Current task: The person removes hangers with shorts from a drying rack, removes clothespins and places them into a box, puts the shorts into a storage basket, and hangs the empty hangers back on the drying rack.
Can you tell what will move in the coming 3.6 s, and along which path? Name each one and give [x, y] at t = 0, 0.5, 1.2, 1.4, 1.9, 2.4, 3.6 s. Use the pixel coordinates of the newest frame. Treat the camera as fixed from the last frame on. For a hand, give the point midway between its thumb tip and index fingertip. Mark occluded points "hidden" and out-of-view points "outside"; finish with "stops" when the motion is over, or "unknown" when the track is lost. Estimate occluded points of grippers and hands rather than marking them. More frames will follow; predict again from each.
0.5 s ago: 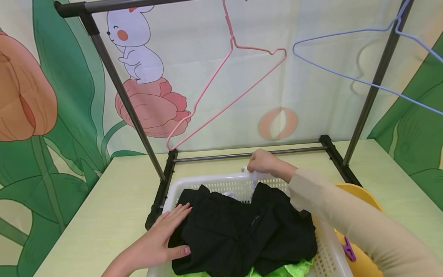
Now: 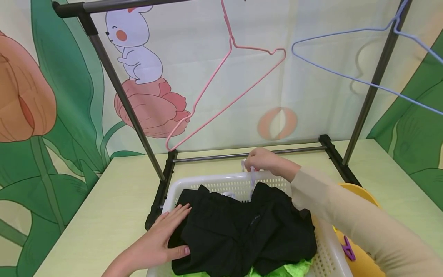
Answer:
white plastic hanger: [253, 178] [251, 173] [252, 179] [249, 184] [251, 197] [254, 207] hidden
right hand: [242, 165] [240, 156] [247, 165] [250, 174] [254, 193] [256, 208] unknown

